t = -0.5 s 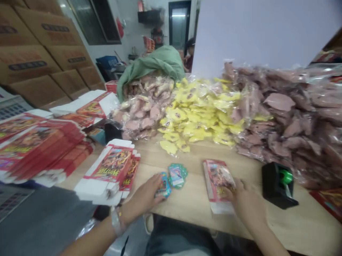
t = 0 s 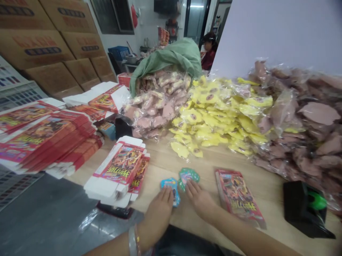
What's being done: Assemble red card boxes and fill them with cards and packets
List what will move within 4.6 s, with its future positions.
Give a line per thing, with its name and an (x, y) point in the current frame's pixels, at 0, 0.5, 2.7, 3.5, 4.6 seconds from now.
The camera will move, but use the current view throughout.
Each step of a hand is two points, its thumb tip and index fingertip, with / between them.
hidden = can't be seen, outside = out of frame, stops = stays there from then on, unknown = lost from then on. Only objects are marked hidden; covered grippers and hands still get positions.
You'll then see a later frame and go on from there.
red card box: (238, 196) (238, 196) (242, 206) outside outside
blue card: (169, 191) (170, 195) (302, 255) hidden hidden
left hand: (165, 206)/(173, 192) (168, 190)/(174, 186) (241, 213)/(276, 210) outside/(310, 230) outside/(264, 228)
right hand: (191, 197)/(184, 188) (198, 181)/(193, 181) outside/(305, 242) outside outside

